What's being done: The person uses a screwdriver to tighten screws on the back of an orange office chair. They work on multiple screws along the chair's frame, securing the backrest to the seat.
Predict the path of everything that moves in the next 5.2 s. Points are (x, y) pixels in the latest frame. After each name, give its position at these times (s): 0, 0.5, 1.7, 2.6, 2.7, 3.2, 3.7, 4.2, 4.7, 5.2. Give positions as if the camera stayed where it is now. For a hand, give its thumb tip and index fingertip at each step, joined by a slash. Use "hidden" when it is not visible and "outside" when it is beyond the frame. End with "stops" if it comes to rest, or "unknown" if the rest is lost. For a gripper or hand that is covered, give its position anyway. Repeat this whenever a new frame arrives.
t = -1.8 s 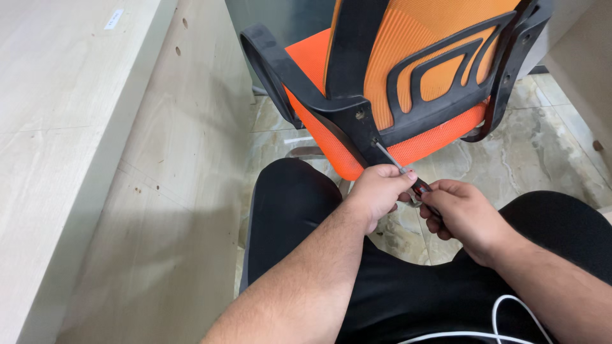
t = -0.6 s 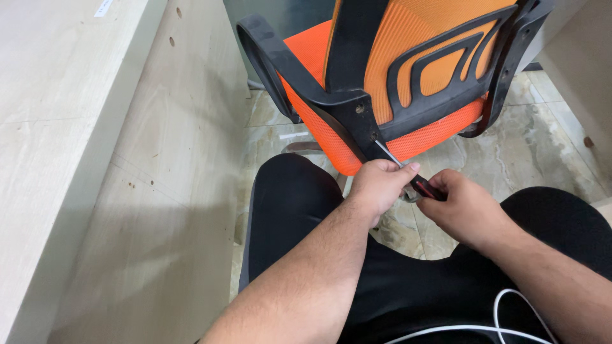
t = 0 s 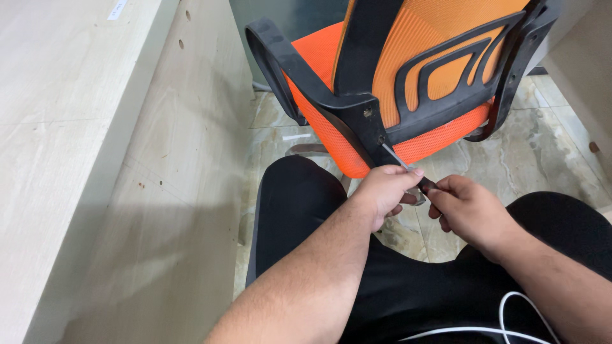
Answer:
right hand: (429, 193)/(431, 198) (428, 197)/(428, 202) (423, 213)/(440, 195) (426, 201)/(421, 204) (423, 214)/(437, 203) (421, 199)/(433, 206) (423, 208)/(435, 201) (427, 198)/(426, 198) stops

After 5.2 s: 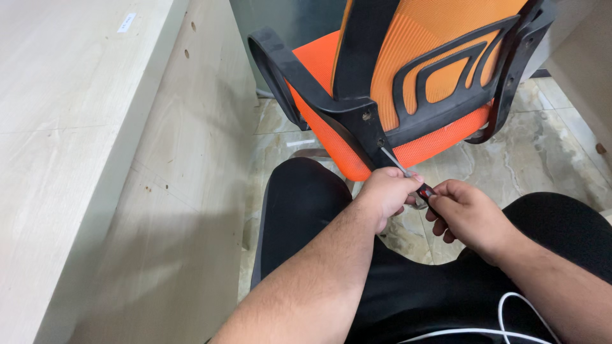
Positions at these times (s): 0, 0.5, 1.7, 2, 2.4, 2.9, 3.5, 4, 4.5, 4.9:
right hand: (429, 198)/(427, 200) (429, 200)/(428, 205) (426, 209)/(438, 206) (431, 212)/(444, 196) (429, 194)/(426, 196) (430, 202)/(431, 206) (429, 216)/(446, 201) stops

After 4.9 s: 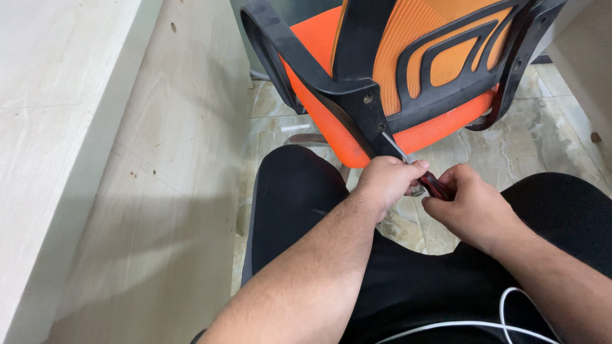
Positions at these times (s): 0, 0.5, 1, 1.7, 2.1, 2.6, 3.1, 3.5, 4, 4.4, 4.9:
right hand: (428, 203)/(445, 190) (431, 203)/(445, 191) (431, 200)/(442, 190) (431, 181)/(430, 190) (433, 189)/(436, 192) (439, 184)/(434, 195) (434, 188)/(432, 195) (431, 188)/(430, 199) (432, 185)/(431, 193) (433, 189)/(439, 198) (433, 186)/(432, 192)

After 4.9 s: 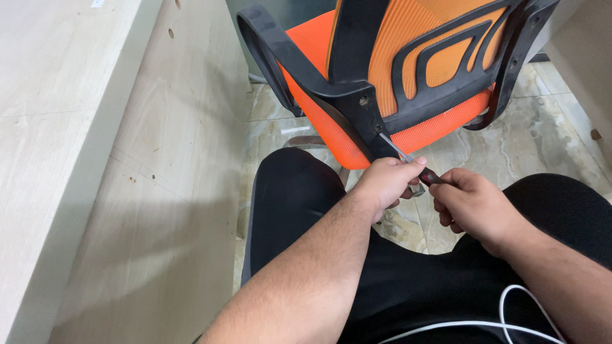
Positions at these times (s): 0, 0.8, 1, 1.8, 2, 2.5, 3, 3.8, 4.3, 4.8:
left hand: (421, 163)/(417, 176) (425, 159)/(417, 176) (425, 165)/(425, 176) (425, 159)/(418, 175) (422, 160)/(421, 171) (421, 152)/(420, 170) (423, 156)/(422, 170) (423, 149)/(420, 167) (428, 147)/(423, 163) (426, 149)/(424, 164)
right hand: (430, 187)/(430, 193) (431, 199)/(449, 193) (438, 181)/(441, 193) (432, 198)/(447, 190) (435, 181)/(426, 191) (441, 178)/(430, 189) (437, 176)/(430, 185) (445, 200)/(456, 179) (443, 193)/(455, 180) (438, 171)/(429, 186)

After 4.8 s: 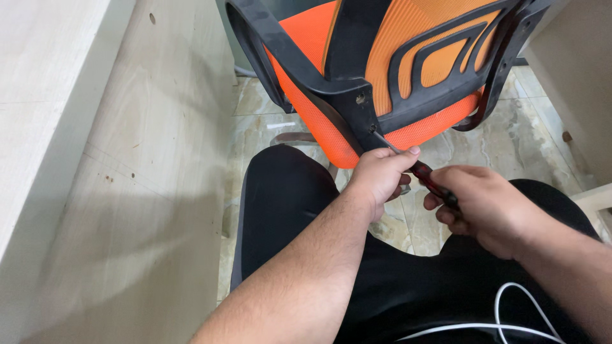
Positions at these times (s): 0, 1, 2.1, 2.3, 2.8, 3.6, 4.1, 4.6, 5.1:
right hand: (430, 170)/(421, 185) (433, 171)/(415, 182) (440, 172)/(423, 185) (431, 187)/(427, 184) (426, 192)/(441, 184) (445, 168)/(429, 178) (424, 185)/(423, 195) (434, 168)/(427, 178) (436, 179)/(438, 185)

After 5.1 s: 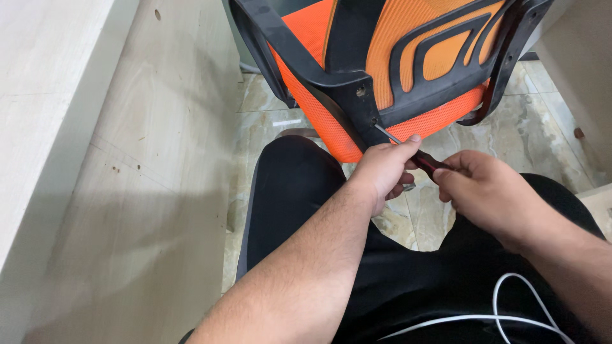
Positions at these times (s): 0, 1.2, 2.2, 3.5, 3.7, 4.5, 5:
left hand: (416, 137)/(417, 160) (381, 124)/(396, 142) (391, 146)/(387, 140) (418, 141)/(416, 160) (421, 142)/(421, 157) (415, 137)/(420, 150) (416, 139)/(422, 152)
right hand: (439, 176)/(442, 182) (458, 155)/(435, 183) (450, 167)/(446, 180) (436, 185)/(450, 184) (444, 156)/(428, 175) (449, 158)/(438, 172) (447, 157)/(436, 169)

